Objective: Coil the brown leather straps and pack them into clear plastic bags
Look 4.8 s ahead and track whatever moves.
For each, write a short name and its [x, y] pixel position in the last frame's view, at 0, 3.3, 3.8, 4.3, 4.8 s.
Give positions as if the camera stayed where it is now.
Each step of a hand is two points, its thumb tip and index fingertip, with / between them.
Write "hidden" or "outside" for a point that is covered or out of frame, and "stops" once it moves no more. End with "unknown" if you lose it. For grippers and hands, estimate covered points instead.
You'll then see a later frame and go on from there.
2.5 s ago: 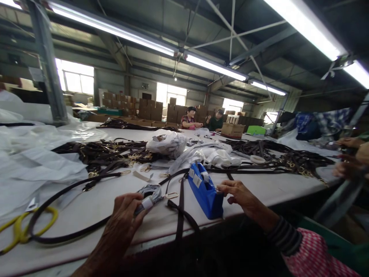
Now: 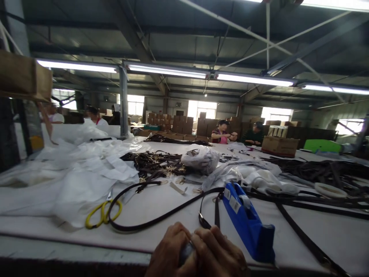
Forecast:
brown leather strap in translucent sleeve: hidden [211, 276] [205, 264] [193, 275] outside
left hand: [193, 251]/[193, 256] [213, 270]/outside outside [182, 246]/outside outside
right hand: [201, 251]/[188, 237] outside/[230, 262] [223, 270]/outside [230, 269]/outside outside

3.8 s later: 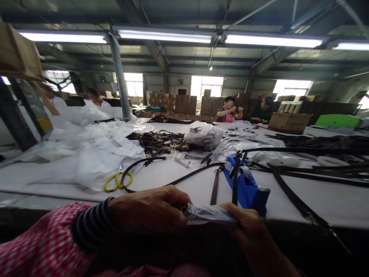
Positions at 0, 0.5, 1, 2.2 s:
brown leather strap in translucent sleeve: [205, 213] [194, 220] [189, 227] [181, 251]
left hand: [191, 226]/[191, 228] [184, 199]/[190, 228] [173, 237]/[167, 246] outside
right hand: [220, 218]/[222, 226] [226, 217]/[223, 226] [212, 224]/[211, 230] [202, 222]/[199, 225]

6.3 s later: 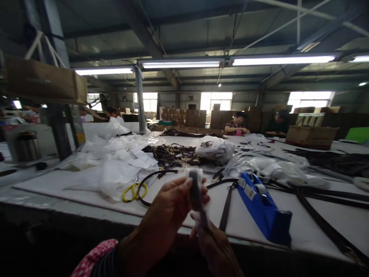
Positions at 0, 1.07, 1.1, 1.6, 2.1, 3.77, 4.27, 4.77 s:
brown leather strap in translucent sleeve: [196, 192] [188, 193] [190, 195] [205, 245] [199, 177] [181, 176] [190, 167] [200, 192]
left hand: [195, 177]/[202, 181] [187, 184]/[190, 188] [189, 188]/[192, 192] [207, 234]/[198, 260] [201, 168]/[207, 172] [182, 153]/[188, 167] [189, 154]/[195, 159] unknown

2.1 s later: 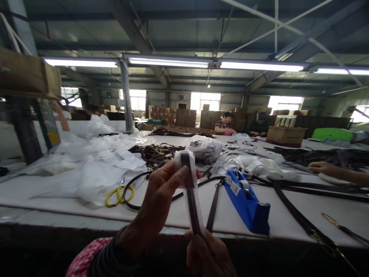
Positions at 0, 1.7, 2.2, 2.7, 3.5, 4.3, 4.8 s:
brown leather strap in translucent sleeve: [187, 175] [168, 176] [177, 166] [188, 190] [200, 201] [195, 200] [160, 192]
left hand: [187, 166]/[194, 170] [168, 152]/[174, 167] [176, 153]/[183, 158] unknown
right hand: [196, 233]/[184, 236] [172, 177]/[170, 175] [180, 180]/[171, 188] [185, 208]/[185, 219] [206, 207]/[200, 207] [195, 181]/[193, 183] [185, 176]/[185, 179]

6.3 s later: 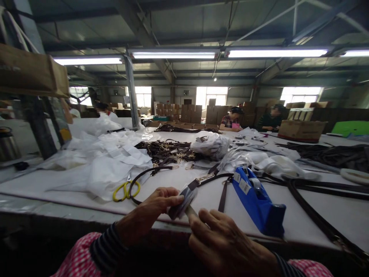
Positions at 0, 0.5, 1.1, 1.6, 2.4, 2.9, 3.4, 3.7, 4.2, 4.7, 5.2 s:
brown leather strap in translucent sleeve: [183, 202] [208, 199] [204, 200] [205, 204] [203, 206] [207, 204] [208, 206] [205, 198] [203, 193] [201, 190] [219, 198]
small white paper strip: [191, 213] hidden hidden hidden hidden [205, 214] [207, 215] [204, 205] [202, 196] [201, 193] [221, 201]
left hand: [187, 197]/[183, 209] [207, 210]/[208, 213] [208, 210]/[211, 212] [203, 203]/[204, 193] [207, 215]/[210, 210] [209, 220]/[206, 217] [209, 217]/[208, 217] [207, 207]/[204, 209] [205, 197]/[201, 200] [204, 194]/[200, 197] [226, 203]/[220, 209]
right hand: [196, 243]/[197, 246] [212, 215]/[211, 224] [212, 209]/[210, 211] [207, 208]/[206, 205] [207, 209]/[206, 215] [212, 221]/[203, 212] [219, 228]/[208, 213] [274, 192]/[273, 195] [271, 196]/[274, 204] [285, 216]/[288, 227] [257, 219]/[259, 233]

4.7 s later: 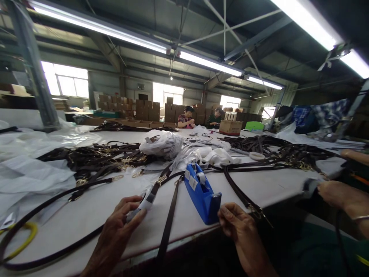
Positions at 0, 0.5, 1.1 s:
brown leather strap in translucent sleeve: [144, 203] [161, 210] [155, 219]
small white paper strip: [145, 205] [165, 211] [158, 219]
left hand: [146, 208]/[144, 212] [167, 215]/[163, 222] [160, 224]/[158, 228]
right hand: [219, 205]/[222, 213] [195, 224]/[198, 236] [163, 220]/[167, 230]

